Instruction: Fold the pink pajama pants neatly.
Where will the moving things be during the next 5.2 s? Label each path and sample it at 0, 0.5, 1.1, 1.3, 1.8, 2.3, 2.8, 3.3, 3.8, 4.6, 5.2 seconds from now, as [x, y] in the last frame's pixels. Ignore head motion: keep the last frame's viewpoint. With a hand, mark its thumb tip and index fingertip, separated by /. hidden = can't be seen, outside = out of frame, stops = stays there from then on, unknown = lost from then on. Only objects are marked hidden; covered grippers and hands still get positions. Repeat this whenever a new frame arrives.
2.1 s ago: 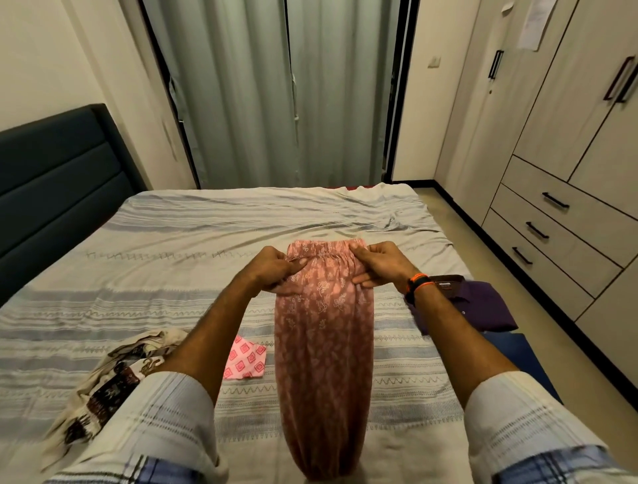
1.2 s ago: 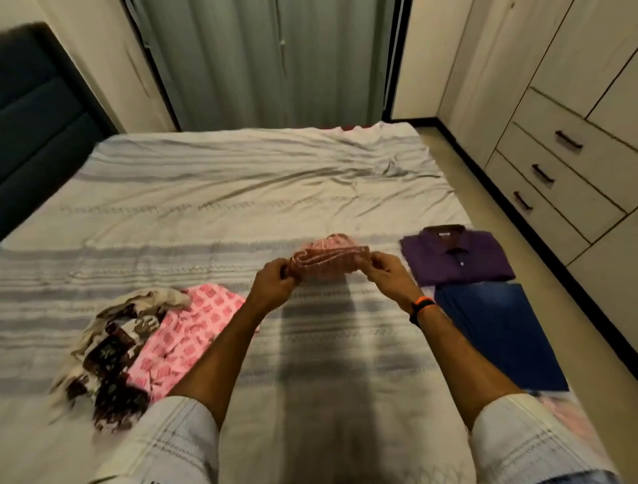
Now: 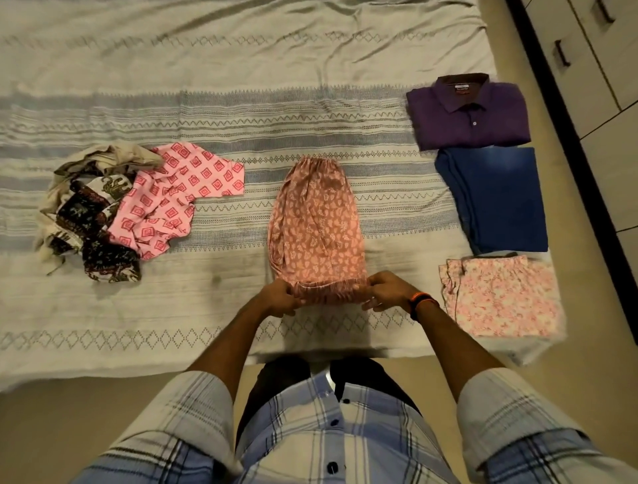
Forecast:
salmon-pink leaf-print pajama pants: [318, 230] [319, 229] [317, 224] [317, 222] [317, 258] [318, 245] [317, 254] [318, 251] [317, 252] [383, 269] [467, 310]
left hand: [301, 301]/[296, 302] [300, 237]/[284, 224] [293, 275]/[304, 254] [288, 272]/[302, 260] [291, 291]/[295, 289] [278, 210]/[277, 191] [303, 257]/[294, 227] [295, 239]/[268, 226] [302, 235]/[289, 229] [387, 275]/[371, 258] [502, 316]/[479, 299]
right hand: [352, 286]/[364, 298] [345, 233]/[352, 223] [346, 272]/[335, 256] [351, 264]/[339, 260] [354, 288]/[345, 283] [350, 208]/[348, 193] [328, 247]/[325, 225] [335, 235]/[359, 223] [324, 231]/[334, 225] [423, 271]/[431, 260] [547, 318]/[545, 302]

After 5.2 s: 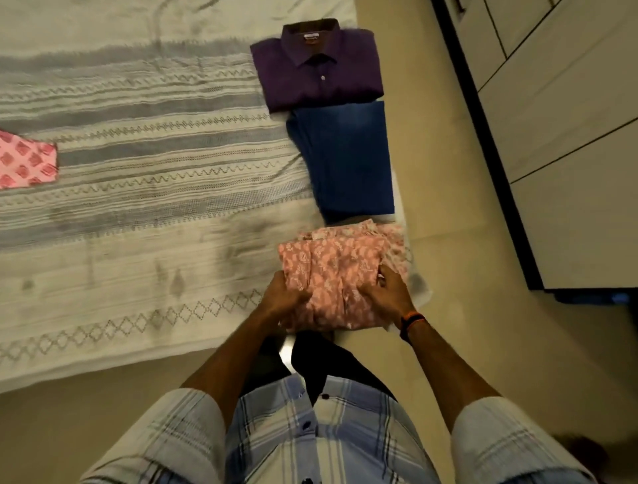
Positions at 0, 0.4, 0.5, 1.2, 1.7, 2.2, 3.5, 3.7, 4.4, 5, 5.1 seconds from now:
salmon-pink leaf-print pajama pants: [333, 281] [346, 265] [345, 265] [362, 242] stops
pink diamond-print pajama pants: [25, 162] [25, 162] [25, 162] [25, 162] [25, 162] [25, 162] [25, 162] outside outside outside outside
left hand: [311, 291]/[298, 274] [330, 286]/[312, 269] [328, 290]/[311, 272] [272, 294]/[247, 276] [60, 382]/[45, 364] outside outside outside outside outside outside
right hand: [359, 286]/[365, 269] [389, 274]/[398, 254] [385, 282]/[395, 261] [316, 286]/[323, 262] [112, 354]/[125, 320] outside outside outside outside outside outside

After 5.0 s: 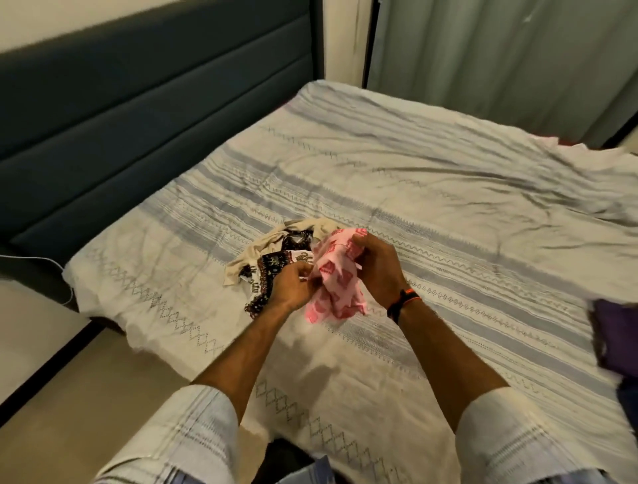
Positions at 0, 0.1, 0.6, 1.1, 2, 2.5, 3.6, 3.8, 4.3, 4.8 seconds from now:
pink diamond-print pajama pants: [337, 276] [340, 280] [353, 303] [371, 313] [483, 332] [494, 301] [508, 280] [512, 286] [513, 309] [504, 310]
left hand: [323, 278]/[318, 277] [326, 268]/[320, 273] [345, 234]/[346, 236] [428, 244]/[421, 229] [569, 245]/[579, 236] [547, 205]/[530, 197] [534, 154]/[517, 161] [594, 167]/[572, 179] [603, 221]/[629, 216] [589, 267]/[617, 230]
right hand: [350, 238]/[340, 237] [354, 241]/[346, 235] [377, 260]/[398, 262] [429, 268]/[430, 276] [583, 267]/[583, 243] [637, 242]/outside outside outside [623, 202]/[594, 207] [603, 217]/[599, 214]

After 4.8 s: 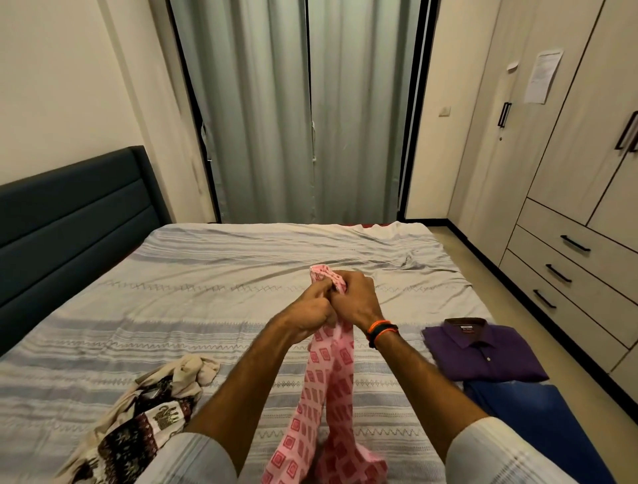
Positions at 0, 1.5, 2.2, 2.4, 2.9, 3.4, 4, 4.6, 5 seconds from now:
pink diamond-print pajama pants: [327, 379] [336, 319] [339, 336] [340, 327] [342, 221] [337, 357] [339, 470] outside [350, 480]
left hand: [331, 327]/[345, 294] [310, 230]/[303, 233] [320, 256]/[317, 267] [320, 247]/[316, 253] [317, 194]/[314, 197] [312, 389]/[312, 392] outside outside outside
right hand: [330, 290]/[324, 290] [369, 223]/[366, 237] [374, 241]/[375, 259] [364, 233]/[369, 252] [373, 189]/[368, 196] [370, 383]/[379, 399] outside outside outside

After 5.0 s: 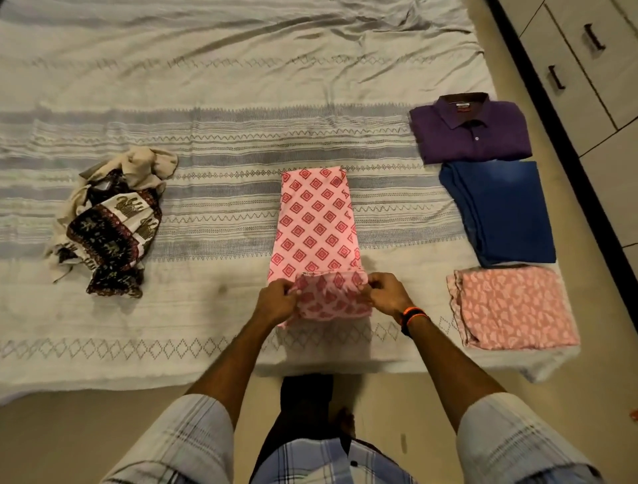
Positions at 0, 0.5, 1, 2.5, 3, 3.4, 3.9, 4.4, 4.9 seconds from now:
pink diamond-print pajama pants: [318, 245] [315, 229] [316, 235] [325, 266] [318, 244] [316, 248] [315, 252] [344, 254] [454, 292]
left hand: [301, 290]/[298, 292] [299, 256]/[292, 243] [295, 306]/[306, 276] [292, 289]/[295, 274] [286, 227]/[278, 210] [295, 260]/[278, 249] [304, 258]/[290, 255] [329, 259]/[317, 252] [442, 301]/[425, 287]
right hand: [356, 289]/[353, 290] [342, 249]/[346, 243] [354, 312]/[343, 288] [370, 274]/[361, 268] [352, 215]/[353, 201] [350, 254]/[355, 246] [334, 250]/[342, 248] [369, 250]/[373, 244] [488, 290]/[488, 280]

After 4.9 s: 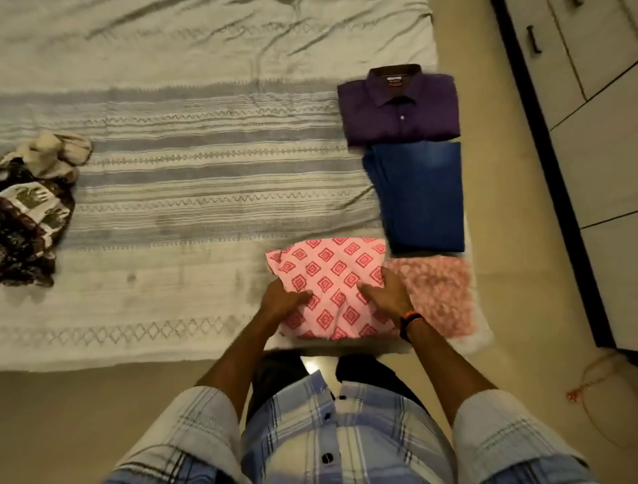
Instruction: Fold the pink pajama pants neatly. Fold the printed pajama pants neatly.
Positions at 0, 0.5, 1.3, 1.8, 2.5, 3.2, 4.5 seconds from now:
pink diamond-print pajama pants: [331, 287] [417, 310] [429, 291] [426, 296] [426, 296] hidden hidden
left hand: [312, 297]/[303, 282] [395, 318]/[384, 301] [412, 308]/[389, 294] [386, 309]/[365, 293] [161, 371]/[154, 356] [3, 335]/outside outside
right hand: [360, 286]/[364, 275] [452, 313]/[456, 299] [467, 310]/[472, 295] [434, 303]/[437, 290] [215, 343]/[221, 324] [42, 298]/[46, 289] outside/[6, 235]

